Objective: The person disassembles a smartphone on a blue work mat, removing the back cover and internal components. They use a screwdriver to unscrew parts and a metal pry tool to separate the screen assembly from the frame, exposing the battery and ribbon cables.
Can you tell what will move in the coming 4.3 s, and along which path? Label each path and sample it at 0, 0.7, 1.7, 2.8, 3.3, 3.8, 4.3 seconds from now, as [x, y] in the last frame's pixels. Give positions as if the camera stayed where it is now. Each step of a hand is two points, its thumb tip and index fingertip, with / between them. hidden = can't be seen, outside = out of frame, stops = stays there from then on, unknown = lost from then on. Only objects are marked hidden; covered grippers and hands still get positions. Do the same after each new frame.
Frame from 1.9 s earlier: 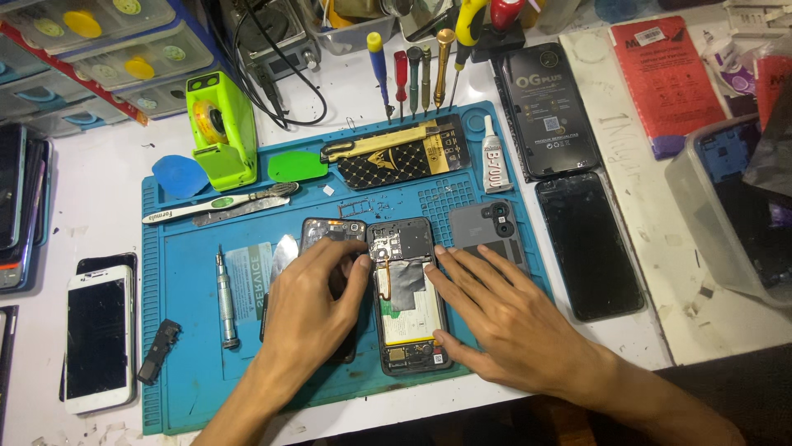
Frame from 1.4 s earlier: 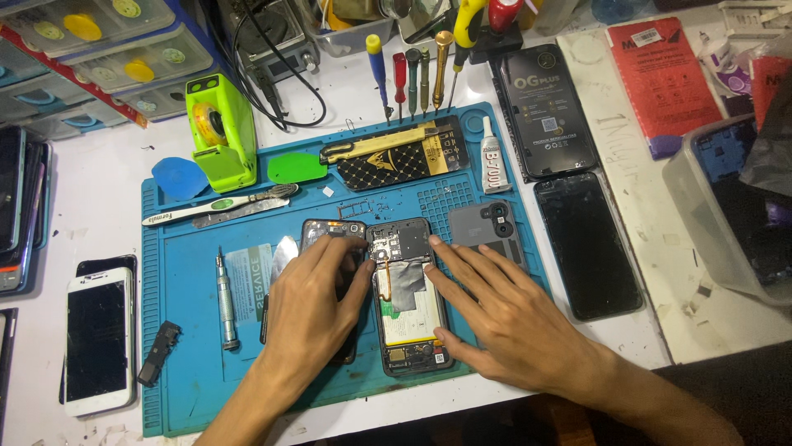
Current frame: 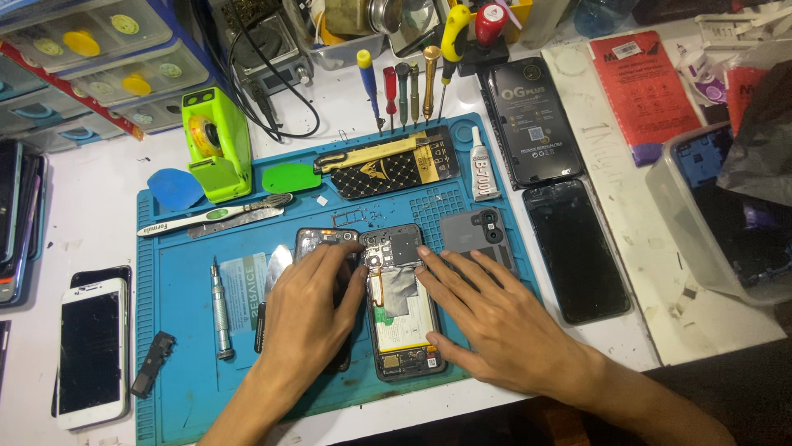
left hand: [364, 270]/[359, 250] [362, 269]/[354, 267] [362, 274]/[353, 284] [361, 272]/[356, 289] [368, 276]/[362, 289] [366, 279]/[355, 299] [366, 278]/[357, 291]

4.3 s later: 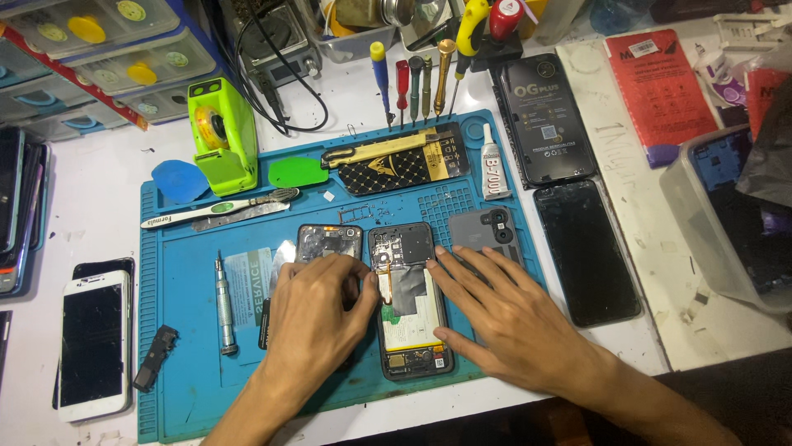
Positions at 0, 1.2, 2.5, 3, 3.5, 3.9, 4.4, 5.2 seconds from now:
left hand: [373, 276]/[364, 289] [380, 281]/[365, 302] [379, 279]/[360, 305] [383, 288]/[367, 296] [385, 296]/[368, 293] [385, 285]/[369, 293] stops
right hand: [435, 336]/[428, 266] [439, 380]/[440, 344] [434, 375]/[443, 354] [434, 376]/[448, 353] [435, 377]/[450, 356] [436, 377]/[449, 358] [436, 381]/[449, 357] [437, 391]/[448, 365]

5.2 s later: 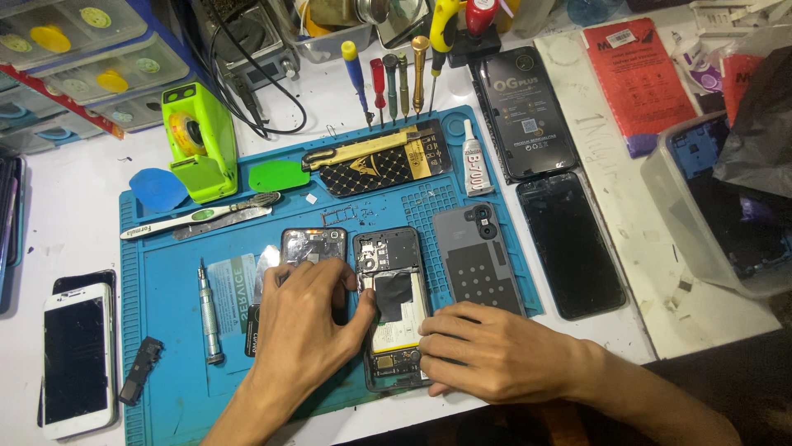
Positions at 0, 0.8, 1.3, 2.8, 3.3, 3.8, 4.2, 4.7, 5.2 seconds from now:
black phone mid-frame: [392, 295] [390, 296] [381, 292] [375, 290] [374, 301] [375, 302] [393, 303] [487, 278] [487, 277]
left hand: [366, 291]/[351, 295] [362, 286]/[359, 276] [360, 287]/[361, 274] [351, 280]/[343, 281] [353, 288]/[349, 284] [350, 283]/[348, 284] [346, 275]/[344, 280] [328, 266]/[320, 275] [237, 277]/[225, 301]
right hand: [420, 392]/[432, 365] [425, 363]/[426, 362] [411, 371]/[414, 291] [383, 402]/[365, 313] [388, 362]/[409, 330] [395, 401]/[389, 343] [435, 407]/[421, 339] [529, 367]/[508, 316] [517, 354]/[505, 305]

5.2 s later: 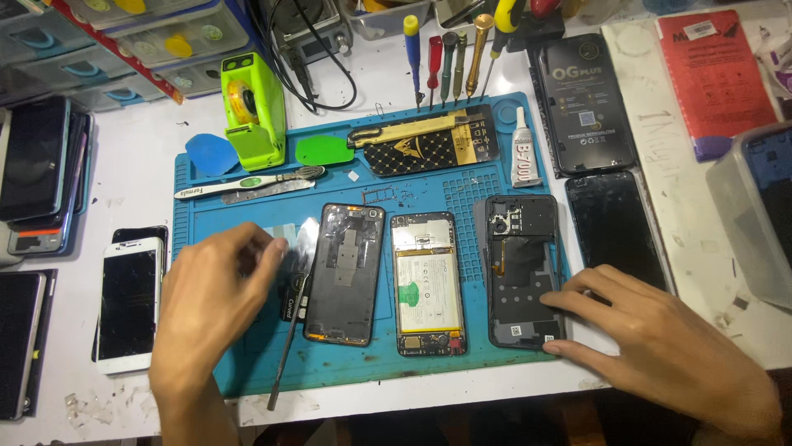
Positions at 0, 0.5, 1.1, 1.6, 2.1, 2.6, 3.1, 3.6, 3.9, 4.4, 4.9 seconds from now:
silver precision screwdriver: [267, 264] [267, 264] [267, 264] [267, 264] [267, 264] [267, 264] [267, 264] [267, 264] [250, 266] [288, 225] [434, 293]
left hand: [282, 243]/[269, 266] [308, 296]/[283, 312] [308, 294]/[285, 307] [336, 219]/[324, 220] [349, 226]/[335, 217] [348, 225]/[347, 192] [308, 225]/[314, 198] [243, 225]/[248, 219] [253, 262]/[223, 284] [297, 244]/[295, 241] [421, 308]/[422, 291]
right hand: [551, 351]/[543, 300] [493, 368]/[474, 314] [510, 354]/[484, 325] [548, 301]/[599, 217] [511, 276]/[545, 208] [460, 351]/[448, 262] [461, 359]/[446, 267] [461, 360]/[448, 265] [460, 358]/[447, 264] [459, 357]/[446, 263] [473, 309]/[463, 294]

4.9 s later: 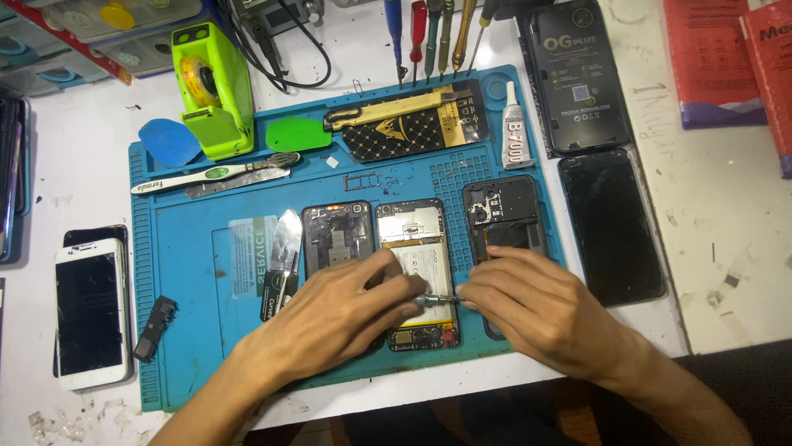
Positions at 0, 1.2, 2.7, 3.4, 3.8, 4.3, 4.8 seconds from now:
silver precision screwdriver: [432, 300] [387, 228] [388, 214] [396, 211] stops
left hand: [416, 310]/[416, 291] [392, 230]/[360, 240] [362, 240]/[375, 242] [362, 243]/[381, 242] [369, 245]/[385, 244] [366, 243]/[380, 246] [371, 245]/[387, 240]
right hand: [470, 307]/[460, 292] [443, 338]/[439, 269] [442, 336]/[431, 264] stops

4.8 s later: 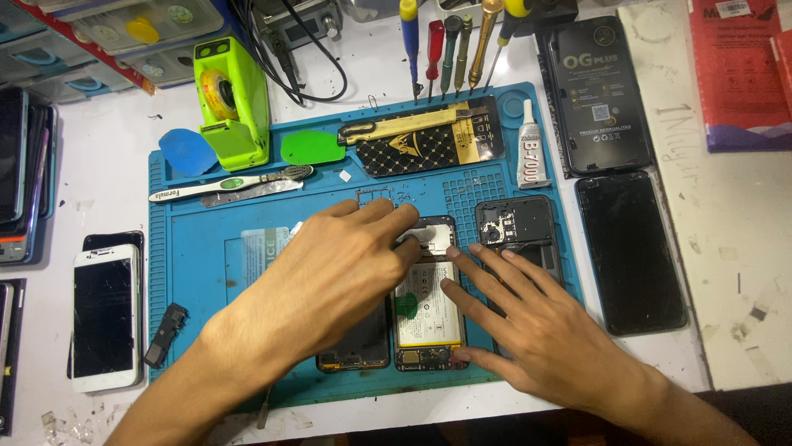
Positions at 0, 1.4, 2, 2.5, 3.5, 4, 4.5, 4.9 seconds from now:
silver precision screwdriver: [411, 240] hidden hidden hidden [417, 249] [421, 249] [426, 247] [389, 224]
left hand: [382, 262]/[398, 258] [417, 227]/[423, 250] [403, 237]/[420, 235] [377, 246]/[400, 235] [363, 243]/[396, 242] [363, 252]/[400, 246] [361, 259]/[413, 248] [337, 253]/[371, 243]
right hand: [451, 358]/[444, 284] [453, 357]/[442, 291] [467, 260]/[460, 222] [448, 256]/[447, 227] [444, 263]/[450, 256] [446, 264]/[449, 258] [444, 270]/[443, 252] [451, 254]/[443, 218]

